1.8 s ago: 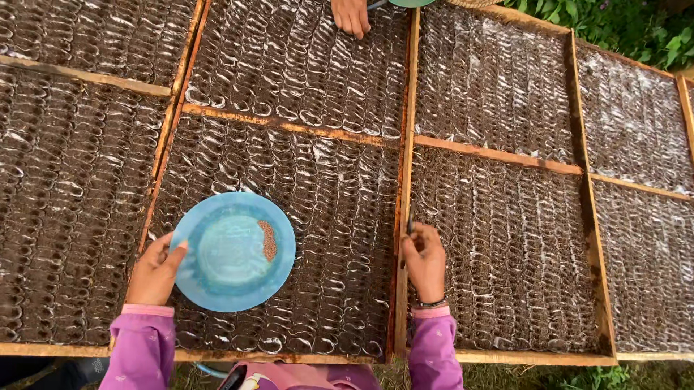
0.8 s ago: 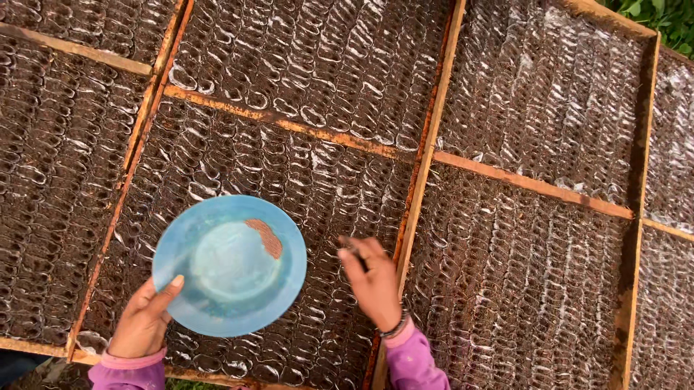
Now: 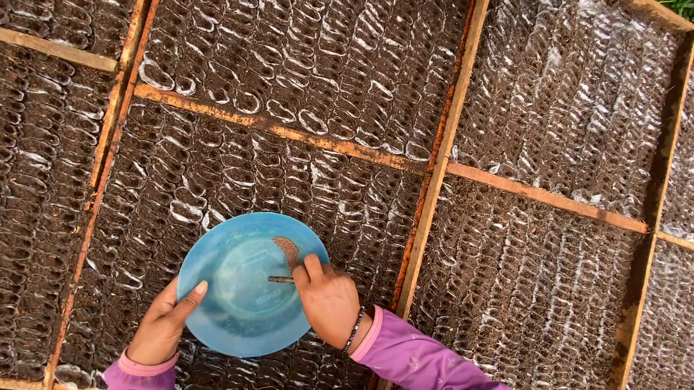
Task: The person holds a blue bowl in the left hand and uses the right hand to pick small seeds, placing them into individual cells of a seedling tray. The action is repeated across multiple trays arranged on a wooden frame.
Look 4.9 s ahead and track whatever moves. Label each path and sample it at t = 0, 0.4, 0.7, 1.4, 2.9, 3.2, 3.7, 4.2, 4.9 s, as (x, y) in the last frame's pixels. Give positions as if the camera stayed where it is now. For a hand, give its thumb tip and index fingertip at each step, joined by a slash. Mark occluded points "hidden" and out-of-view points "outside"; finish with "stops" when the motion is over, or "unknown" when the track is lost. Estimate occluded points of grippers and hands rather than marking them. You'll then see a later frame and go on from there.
blue plastic bowl: (254, 284) (247, 275) (254, 265) (256, 227) (284, 255) (288, 259) (281, 254) (281, 258) (281, 267)
dark metal tweezers: (284, 280) (307, 267) (373, 240) (412, 170) (385, 177) (318, 239) (380, 179) (376, 193) (375, 206)
left hand: (203, 286)/(212, 263) (196, 280)/(204, 258) (202, 270)/(210, 250) (206, 232)/(209, 216) (236, 266)/(237, 237) (243, 268)/(247, 242) (235, 266)/(234, 237) (235, 270)/(235, 240) (235, 279)/(236, 250)
right hand: (308, 280)/(306, 280) (300, 273)/(307, 265) (359, 243)/(356, 244) (400, 174)/(397, 177) (373, 181)/(376, 188) (327, 246)/(324, 232) (368, 180)/(371, 183) (362, 191)/(364, 192) (358, 206)/(362, 208)

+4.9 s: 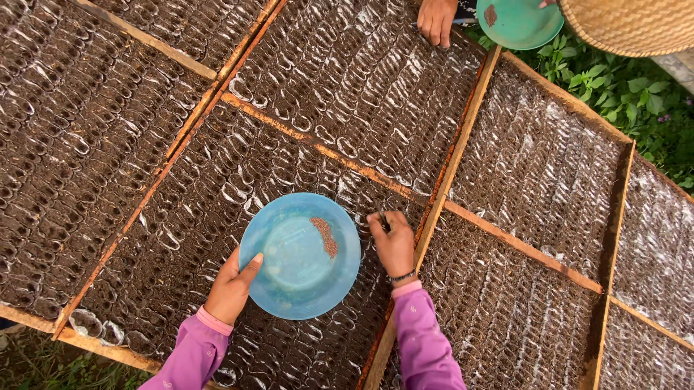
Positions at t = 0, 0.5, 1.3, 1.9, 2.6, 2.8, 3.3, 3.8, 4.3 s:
blue plastic bowl: (299, 256) (291, 265) (300, 267) (289, 272) (288, 279) (287, 279) (288, 282) (255, 285) (260, 286)
dark metal tweezers: (384, 221) (384, 223) (330, 258) (381, 237) (369, 256) (377, 254) (329, 279) (332, 288) (327, 279)
left hand: (260, 256)/(264, 235) (253, 265)/(256, 244) (260, 263)/(269, 245) (249, 272)/(254, 248) (248, 278)/(252, 253) (246, 278)/(252, 255) (248, 278)/(255, 261) (210, 288)/(215, 264) (217, 289)/(223, 267)
right hand: (370, 218)/(372, 222) (375, 222)/(374, 222) (330, 265)/(336, 262) (369, 235)/(371, 235) (358, 253)/(359, 257) (366, 249)/(366, 249) (325, 280)/(326, 283) (325, 290)/(323, 279) (320, 282)/(320, 275)

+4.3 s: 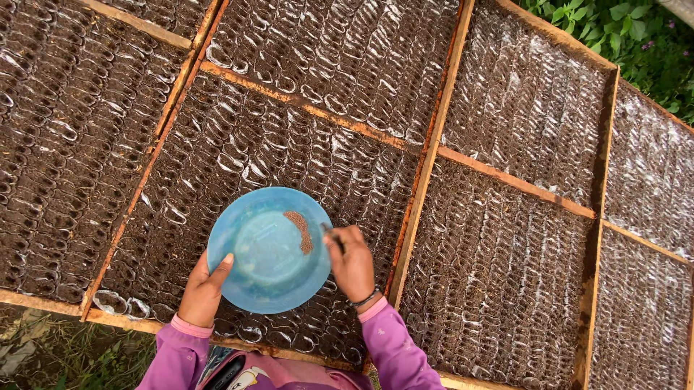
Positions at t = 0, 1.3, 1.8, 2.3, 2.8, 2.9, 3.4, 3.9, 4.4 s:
blue plastic bowl: (270, 250) (267, 267) (236, 246) (246, 248) (259, 284) (254, 286) (228, 271) (235, 264) (268, 248)
dark metal tweezers: (333, 236) (297, 260) (381, 232) (365, 234) (285, 277) (283, 282) (372, 249) (375, 249) (303, 251)
left hand: (229, 257)/(231, 237) (226, 273)/(228, 252) (192, 260)/(188, 240) (202, 259)/(201, 243) (216, 289)/(218, 264) (211, 291)/(214, 267) (181, 284)/(182, 262) (188, 274)/(189, 253) (220, 260)/(224, 239)
right hand: (327, 239)/(326, 233) (301, 267)/(305, 264) (368, 233)/(367, 234) (353, 233)/(354, 233) (297, 284)/(299, 278) (294, 286)/(298, 284) (359, 247)/(360, 246) (362, 242)/(360, 245) (307, 261)/(312, 235)

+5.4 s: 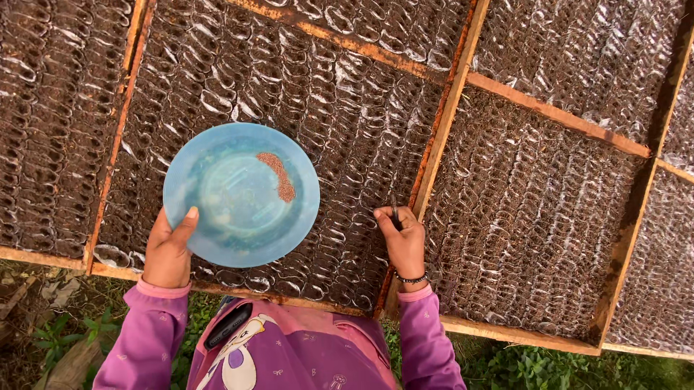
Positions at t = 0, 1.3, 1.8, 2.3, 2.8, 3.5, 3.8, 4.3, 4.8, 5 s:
blue plastic bowl: (241, 195) (266, 219) (273, 269) (282, 271) (276, 259) (285, 266) (273, 250) (284, 261) (282, 257) (279, 249)
dark metal tweezers: (396, 216) (396, 268) (359, 315) (304, 286) (362, 305) (349, 294) (368, 294) (337, 289) (371, 282) (378, 277)
left hand: (191, 210)/(190, 188) (217, 222)/(220, 199) (229, 263)/(240, 247) (242, 261)/(253, 246) (234, 249)/(245, 237) (247, 256)/(257, 242) (229, 243)/(240, 231) (245, 250)/(256, 235) (241, 249)/(251, 233) (234, 243)/(244, 229)
right hand: (376, 213)/(378, 217) (383, 263)/(381, 261) (349, 311)/(348, 306) (310, 296)/(313, 290) (351, 300)/(353, 301) (336, 286)/(335, 287) (358, 291)/(359, 296) (327, 288)/(334, 275) (360, 274)/(358, 276) (365, 273)/(366, 275)

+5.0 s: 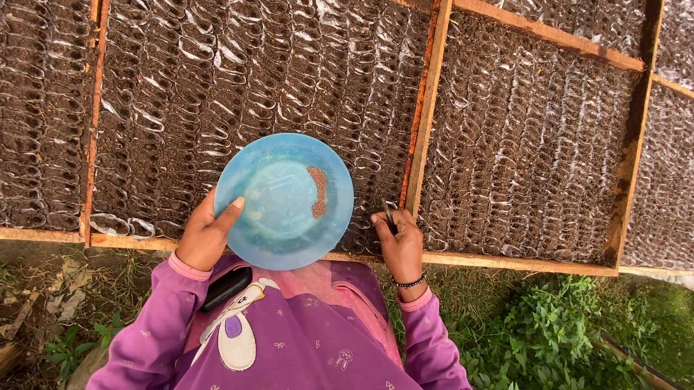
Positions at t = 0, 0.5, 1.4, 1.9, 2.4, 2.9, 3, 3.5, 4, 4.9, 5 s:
blue plastic bowl: (284, 202) (286, 201) (298, 206) (293, 195) (306, 199) (309, 197) (308, 196) (295, 181) (305, 175) (307, 161) (307, 160)
dark metal tweezers: (389, 220) (387, 207) (327, 209) (387, 182) (339, 195) (336, 192) (348, 191) (397, 162) (397, 150) (398, 140) (401, 135)
left hand: (237, 198)/(245, 184) (240, 199)/(247, 182) (256, 201)/(262, 182) (248, 194)/(255, 178) (263, 198)/(270, 183) (263, 196)/(270, 179) (263, 196)/(269, 179) (250, 185)/(254, 167) (261, 178)/(262, 160) (262, 166)/(264, 150) (263, 167)/(264, 151)
right hand: (375, 218)/(376, 220) (375, 206)/(378, 214) (332, 218)/(337, 211) (379, 184)/(380, 185) (342, 202)/(344, 189) (343, 201)/(347, 196) (345, 195)/(348, 195) (384, 164)/(385, 168) (385, 148)/(385, 149) (389, 140)/(390, 143) (391, 134)/(391, 138)

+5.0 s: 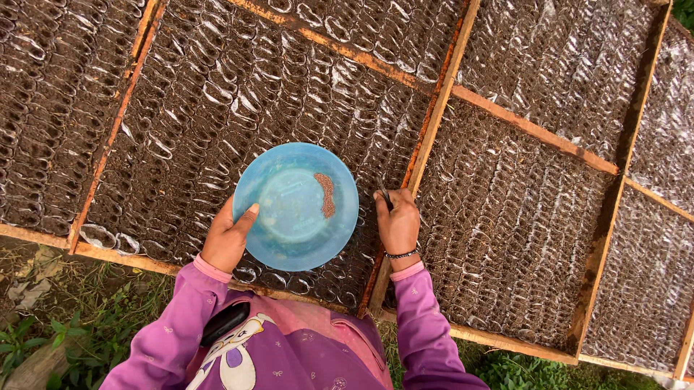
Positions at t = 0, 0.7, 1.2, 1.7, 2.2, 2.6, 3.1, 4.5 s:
blue plastic bowl: (296, 206) (307, 198) (301, 190) (290, 183) (285, 178) (284, 179) (284, 179) (291, 178)
dark metal tweezers: (386, 198) (375, 194) (389, 177) (405, 178) (403, 171) (401, 162) (410, 165) (406, 191)
left hand: (253, 206)/(258, 191) (266, 194)/(272, 178) (260, 187)/(264, 172) (247, 187)/(249, 169) (241, 180)/(244, 167) (242, 181)/(245, 167) (241, 181)/(244, 168) (249, 179)/(251, 165)
right hand: (377, 196)/(377, 199) (368, 194)/(369, 197) (379, 176)/(385, 180) (395, 170)/(392, 178) (401, 164)/(399, 168) (389, 157)/(391, 162) (397, 161)/(400, 166) (392, 184)/(393, 186)

